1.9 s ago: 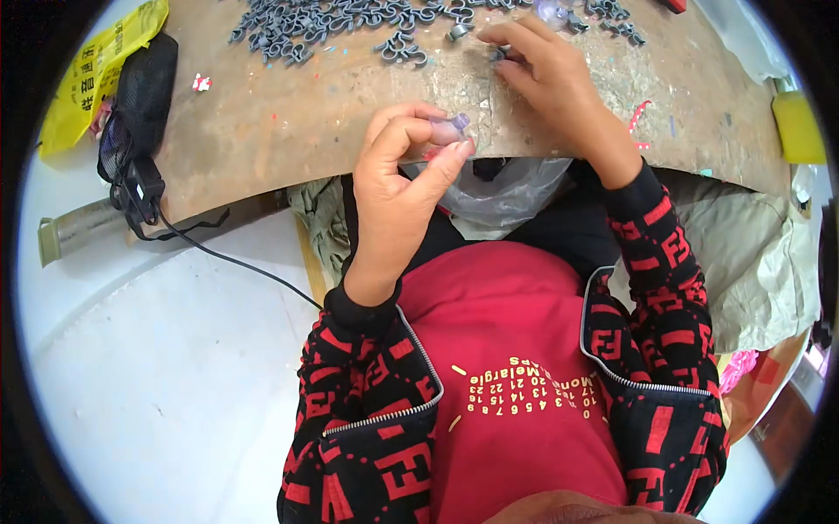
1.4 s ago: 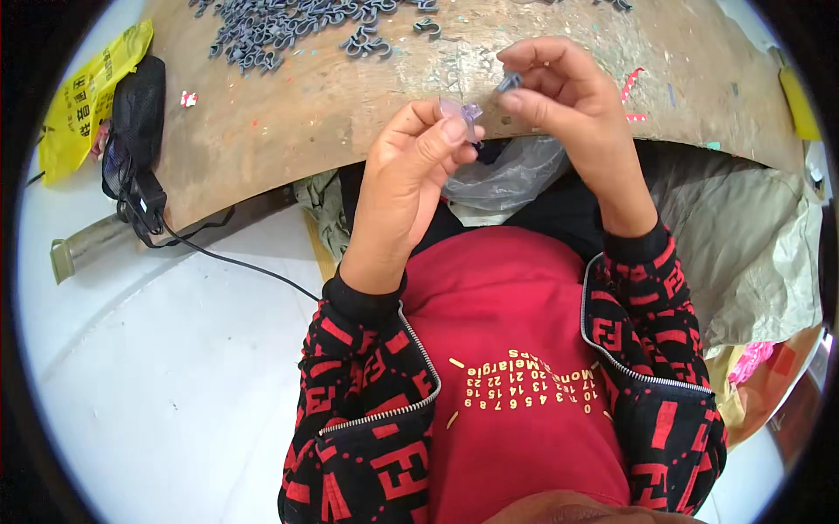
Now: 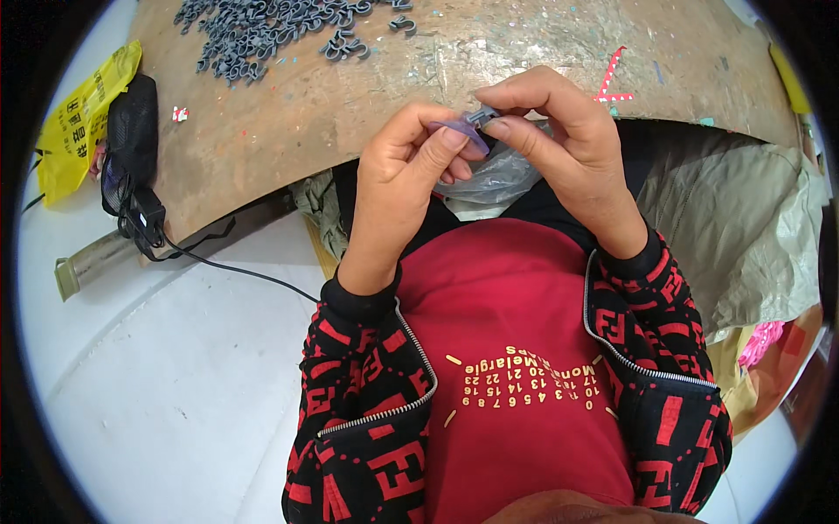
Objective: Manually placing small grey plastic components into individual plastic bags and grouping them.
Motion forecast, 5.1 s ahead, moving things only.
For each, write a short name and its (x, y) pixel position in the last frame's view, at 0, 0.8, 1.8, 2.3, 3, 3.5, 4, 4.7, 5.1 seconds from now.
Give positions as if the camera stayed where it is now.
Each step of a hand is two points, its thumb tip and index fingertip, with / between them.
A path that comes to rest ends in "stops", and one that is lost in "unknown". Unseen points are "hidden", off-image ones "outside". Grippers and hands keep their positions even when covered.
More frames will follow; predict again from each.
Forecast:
translucent purple suction cup: (461, 134) (458, 135) (464, 101) (468, 108) (475, 108) (480, 108) hidden hidden hidden
small grey plastic clip: (482, 117) (471, 125) (486, 93) (481, 105) hidden hidden hidden hidden hidden
small grey plastic clip: (402, 25) (402, 25) (402, 25) (402, 25) (402, 25) (402, 25) hidden hidden (540, 55)
left hand: (454, 128)/(466, 125) (449, 139)/(445, 125) (459, 119)/(462, 88) (466, 116)/(463, 99) (466, 124)/(467, 112) (468, 117)/(471, 104) (449, 183)/(453, 163) (391, 117)/(395, 90) outside
right hand: (498, 128)/(485, 98) (485, 131)/(477, 110) (489, 102)/(481, 81) (495, 111)/(484, 90) (501, 118)/(487, 97) (497, 108)/(485, 88) (533, 159)/(526, 145) (411, 46)/(405, 32) (548, 62)/(535, 43)

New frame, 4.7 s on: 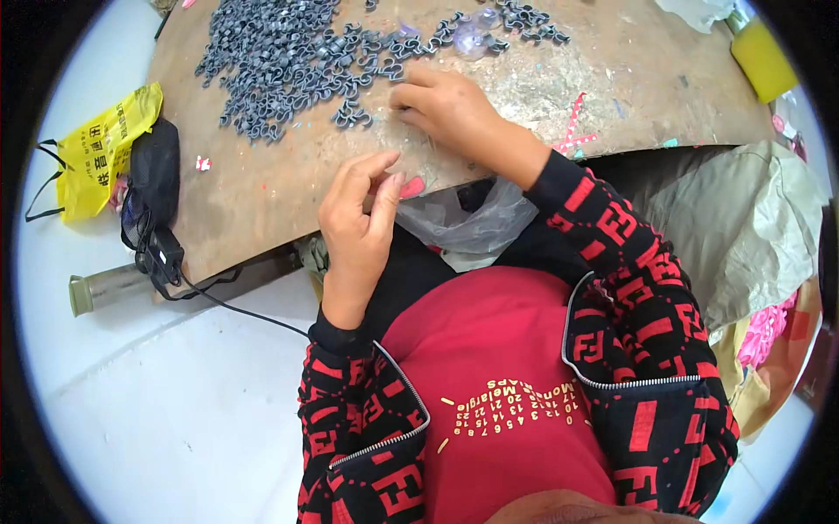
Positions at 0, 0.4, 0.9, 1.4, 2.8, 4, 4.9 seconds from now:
translucent purple suction cup: (469, 43) (469, 43) (480, 40) (451, 91) (480, 183) (465, 172) (462, 180)
small grey plastic clip: hidden (513, 114) (509, 114) (526, 105) (493, 171) (478, 160) (481, 167)
left hand: (394, 176)/(396, 153) (458, 68)/(469, 50) (467, 44)/(473, 29) (436, 81)/(436, 79) (473, 191)/(468, 184) (468, 180)/(455, 160) (461, 181)/(462, 173)
right hand: (407, 114)/(401, 102) (520, 119)/(508, 103) (511, 123)/(507, 103) (531, 110)/(521, 88) (502, 181)/(497, 155) (487, 171)/(480, 145) (489, 179)/(481, 153)

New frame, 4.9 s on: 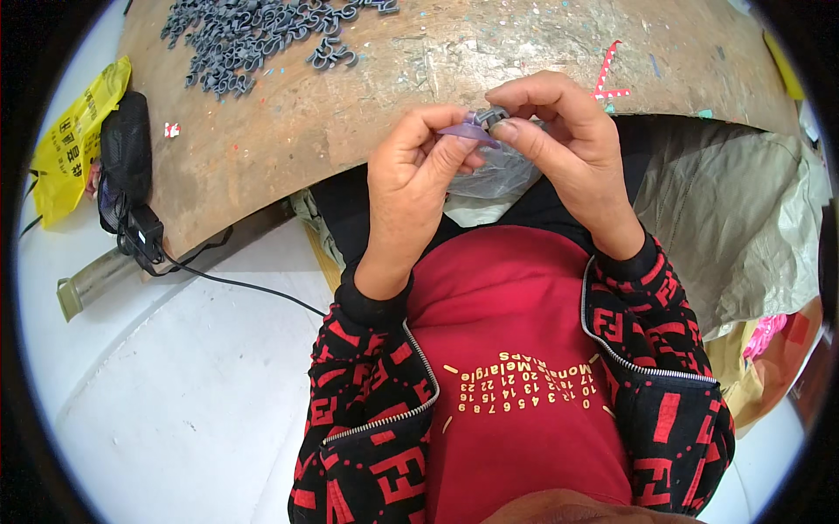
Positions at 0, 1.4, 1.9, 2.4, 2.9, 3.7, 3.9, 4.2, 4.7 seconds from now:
translucent purple suction cup: (468, 131) (472, 137) (477, 144) (464, 108) (465, 104) (478, 104) (478, 105) (518, 135) hidden
small grey plastic clip: (493, 117) (487, 121) (476, 127) (479, 94) (481, 95) (516, 116) (524, 122) (537, 131) hidden
left hand: (467, 132)/(468, 121) (463, 141)/(461, 127) (462, 147)/(467, 138) (456, 124)/(465, 88) (467, 108)/(465, 93) (471, 111)/(470, 99) (470, 109)/(470, 95) (456, 169)/(455, 141) (476, 189)/(486, 185)
right hand: (503, 132)/(495, 99) (499, 133)/(494, 109) (508, 144)/(491, 133) (492, 103)/(481, 77) (494, 102)/(497, 85) (491, 99)/(480, 79) (490, 102)/(477, 80) (536, 142)/(531, 123) (518, 152)/(512, 134)

